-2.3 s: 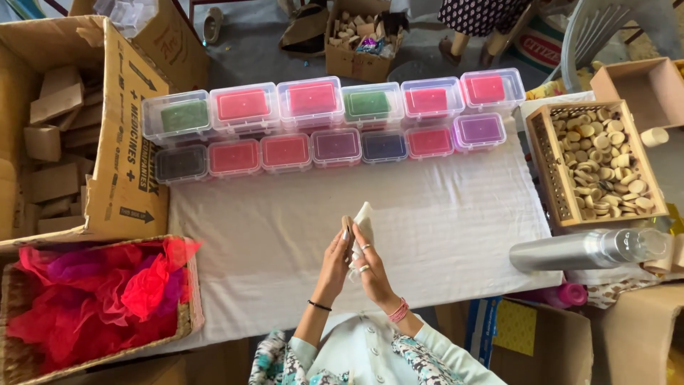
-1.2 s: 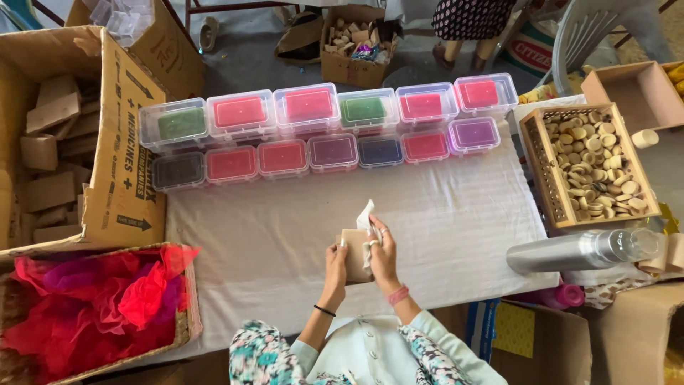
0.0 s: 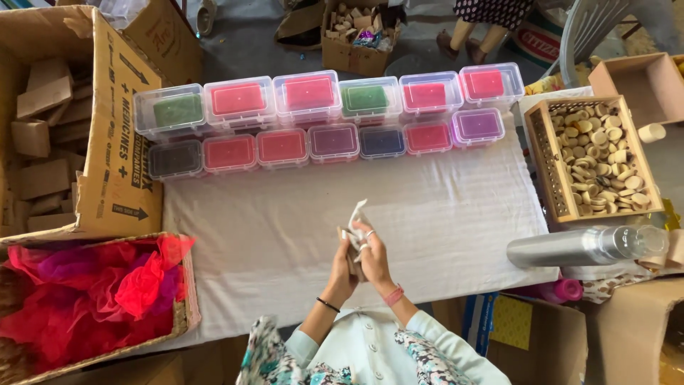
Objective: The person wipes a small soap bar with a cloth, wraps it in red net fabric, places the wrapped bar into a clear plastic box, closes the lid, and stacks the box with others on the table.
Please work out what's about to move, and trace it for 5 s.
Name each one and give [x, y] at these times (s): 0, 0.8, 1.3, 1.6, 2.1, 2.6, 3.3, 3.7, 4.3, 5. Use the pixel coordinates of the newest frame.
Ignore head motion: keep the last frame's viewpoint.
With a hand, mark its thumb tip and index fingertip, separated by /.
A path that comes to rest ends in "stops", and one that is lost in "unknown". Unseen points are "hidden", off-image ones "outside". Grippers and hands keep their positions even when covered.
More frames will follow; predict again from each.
tan soap bar: [351, 255] [362, 265] [357, 251] [355, 249] [357, 246] [357, 250] [363, 230] stops
white wiping cloth: [356, 227] [350, 235] [423, 221] stops
left hand: [343, 236]/[363, 238] [356, 243]/[369, 246] [360, 242]/[359, 234] [356, 242]/[355, 231] [361, 241]/[357, 229] [358, 244]/[357, 231] [333, 259]/[333, 252] [331, 279]/[331, 273] [320, 277]/[322, 274] [125, 309]/[81, 304]
right hand: [369, 242]/[358, 224] [362, 215]/[355, 226] [408, 223]/[422, 209] [366, 263]/[361, 245] [364, 262]/[361, 246] [362, 265]/[361, 247] [368, 263]/[391, 228] [381, 265]/[389, 237] [391, 257]/[396, 234] [381, 255]/[395, 238]

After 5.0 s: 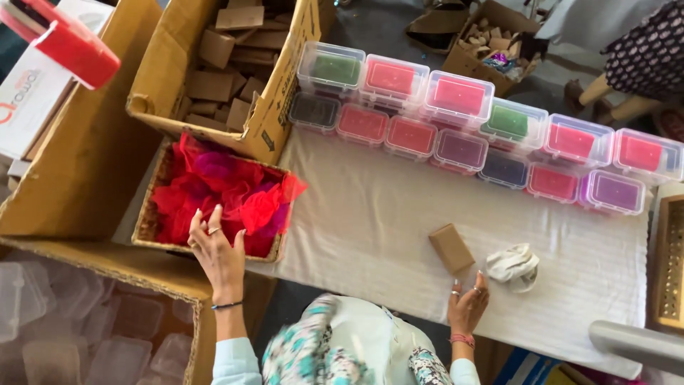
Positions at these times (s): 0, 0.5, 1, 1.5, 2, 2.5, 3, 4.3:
red net fabric piece: hidden [216, 174] [377, 282] [439, 299] [442, 271] [455, 264] [492, 232] [429, 224]
left hand: [238, 230]/[213, 210] [194, 204]/[193, 205] [401, 259]/[395, 255] [457, 277]/[455, 274] [406, 280]/[406, 275] [436, 269]/[439, 242] [458, 237]/[449, 218] [418, 249]/[416, 240]
right hand: [456, 282]/[478, 271] [453, 284]/[477, 276] [451, 290]/[478, 278] [426, 303]/[426, 300] [465, 282]/[470, 263] [490, 274]/[489, 274] [531, 244]/[572, 224] [482, 257]/[478, 250]

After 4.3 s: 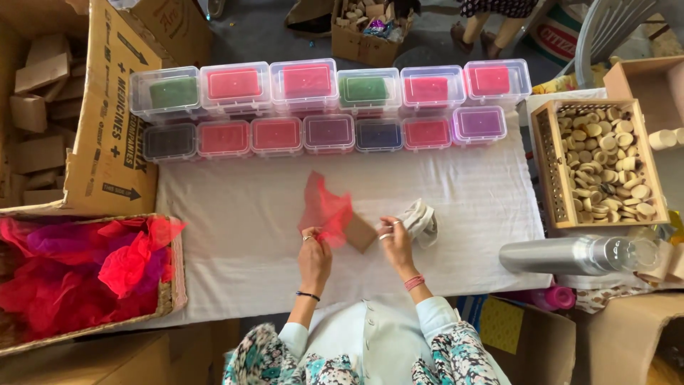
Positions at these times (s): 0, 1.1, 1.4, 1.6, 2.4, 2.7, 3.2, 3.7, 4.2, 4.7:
tan soap bar: [356, 231] [352, 248] [374, 205] [374, 205] [340, 224] [335, 225] stops
red net fabric piece: [325, 212] [339, 218] [348, 235] [347, 233] [339, 226] stops
left hand: [322, 239]/[318, 231] [358, 269]/[362, 267] [361, 281]/[354, 265] [348, 249]/[346, 235] [351, 262]/[317, 230] [330, 253]/[309, 232] [330, 252]/[315, 233] [330, 252]/[318, 235] [329, 253]/[316, 236] [330, 255]/[312, 236]
right hand: [386, 224]/[383, 218] [369, 265]/[350, 239] [372, 225]/[377, 196] [374, 229]/[381, 195] [346, 243]/[345, 208] [344, 244]/[341, 209] [346, 244]/[342, 209] [346, 243]/[342, 210] [336, 244]/[338, 210] [338, 243]/[340, 210]

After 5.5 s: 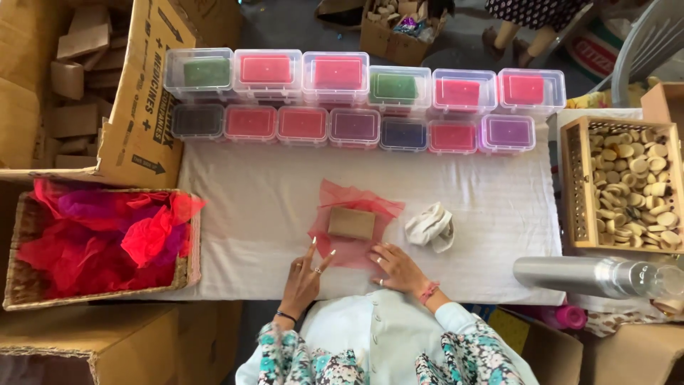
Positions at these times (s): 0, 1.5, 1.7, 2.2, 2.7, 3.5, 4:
tan soap bar: [352, 224] [352, 224] [352, 224] [352, 224] [361, 230] [361, 232] [361, 239]
left hand: [313, 274]/[327, 254] [341, 260]/[344, 253] [345, 246]/[345, 242] [329, 214]/[325, 210] [359, 241]/[355, 218] [357, 253]/[357, 219] [358, 259]/[359, 229]
right hand: [374, 280]/[370, 256] [375, 260]/[369, 247] [377, 243]/[376, 238] [378, 222]/[379, 219] [376, 216]/[384, 200] [373, 195]/[372, 186] [371, 193]/[368, 188]

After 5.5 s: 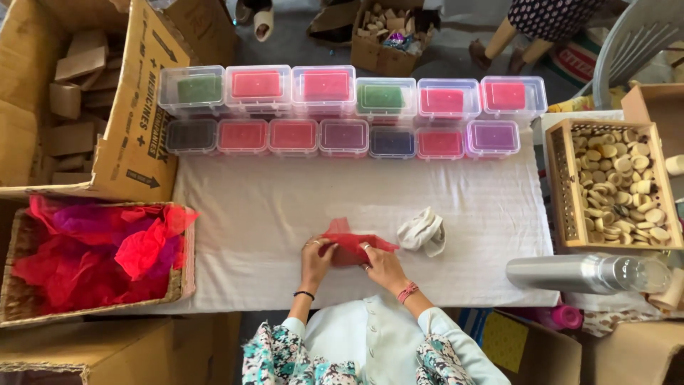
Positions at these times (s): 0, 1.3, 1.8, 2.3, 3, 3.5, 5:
tan soap bar: [348, 250] [356, 249] [356, 249] [359, 255] [362, 241] stops
red net fabric piece: [349, 246] [356, 247] [356, 247] [359, 254] [362, 240] [359, 241] [355, 243]
left hand: [336, 246]/[332, 240] [350, 267]/[353, 257] [351, 265]/[353, 236] [352, 267]/[355, 252] [355, 233]/[356, 229] [349, 233]/[350, 229] [322, 252]/[328, 245]
right hand: [362, 265]/[361, 243] [367, 263]/[362, 245] [367, 264]/[363, 232] [372, 268]/[365, 246] [372, 236]/[368, 229] [370, 234]/[362, 225] [371, 262]/[368, 241]

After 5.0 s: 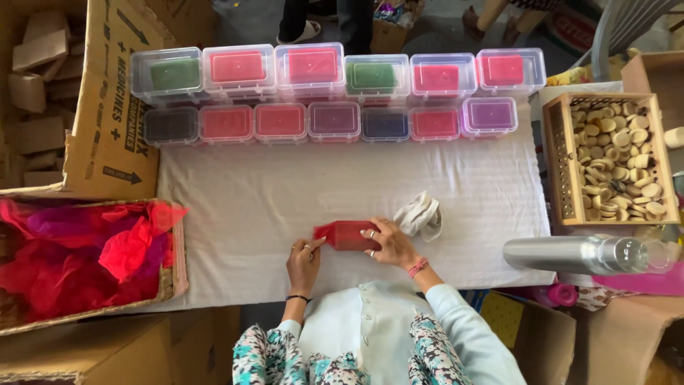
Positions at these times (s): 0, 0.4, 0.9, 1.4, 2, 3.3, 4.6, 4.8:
tan soap bar: [356, 235] [359, 225] [352, 225] [349, 227] [353, 228] [356, 230] [335, 260] [340, 259]
red net fabric piece: [351, 235] [353, 223] [346, 221] [346, 225] [352, 226] [356, 230] [335, 260] [340, 259]
left hand: [317, 246]/[323, 238] [309, 233]/[297, 229] [329, 209]/[338, 199] [320, 212]/[330, 212] [334, 218]/[339, 209] [348, 225]/[352, 214] [330, 267]/[342, 248] [331, 268]/[342, 249]
right hand: [368, 253]/[364, 232] [364, 246]/[367, 226] [355, 249]/[356, 228] [353, 252]/[356, 229] [352, 251]/[358, 230] [355, 252]/[363, 234] [353, 249]/[355, 228] [355, 257]/[352, 247]

